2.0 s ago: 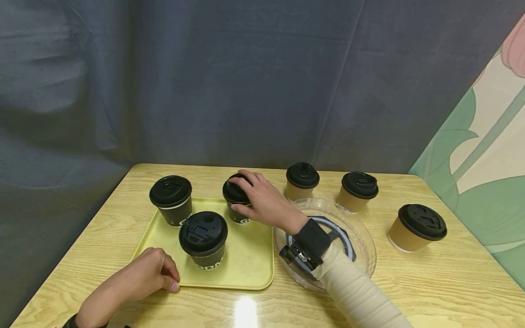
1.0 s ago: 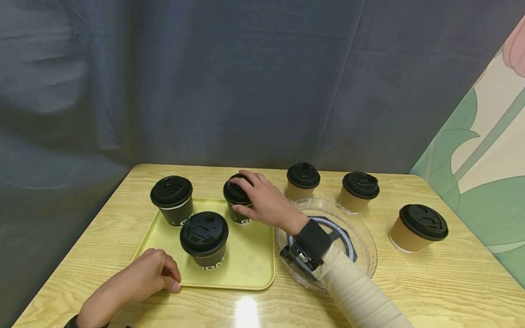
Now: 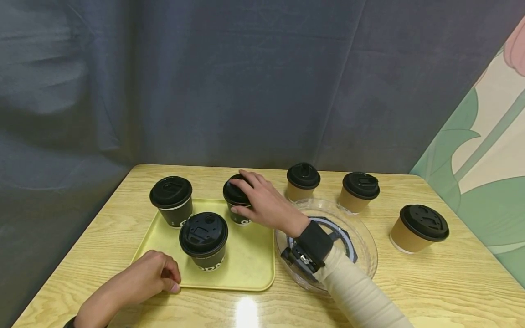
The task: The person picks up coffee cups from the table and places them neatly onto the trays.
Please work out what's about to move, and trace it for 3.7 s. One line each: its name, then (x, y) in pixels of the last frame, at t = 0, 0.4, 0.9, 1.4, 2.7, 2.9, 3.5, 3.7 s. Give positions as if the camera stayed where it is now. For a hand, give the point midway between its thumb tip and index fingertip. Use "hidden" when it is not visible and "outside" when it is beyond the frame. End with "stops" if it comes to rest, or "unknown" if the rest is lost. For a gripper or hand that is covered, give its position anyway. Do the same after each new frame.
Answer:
left hand: (186, 289) (186, 289) (186, 289) (186, 289) (191, 286) (194, 286) (210, 291) unknown
right hand: (237, 195) (240, 196) (246, 196) (251, 196) (272, 183) (276, 181) (287, 176) unknown

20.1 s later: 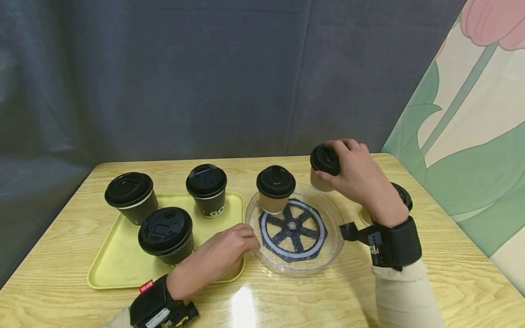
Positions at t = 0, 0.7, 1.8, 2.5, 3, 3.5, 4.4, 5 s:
brown paper coffee cup with black lid: (326, 168) (323, 179) (309, 196) (299, 207) (292, 220) (286, 228) (280, 231) (282, 231)
right hand: (328, 160) (326, 173) (311, 191) (300, 204) (294, 219) (287, 226) (282, 230) (288, 225)

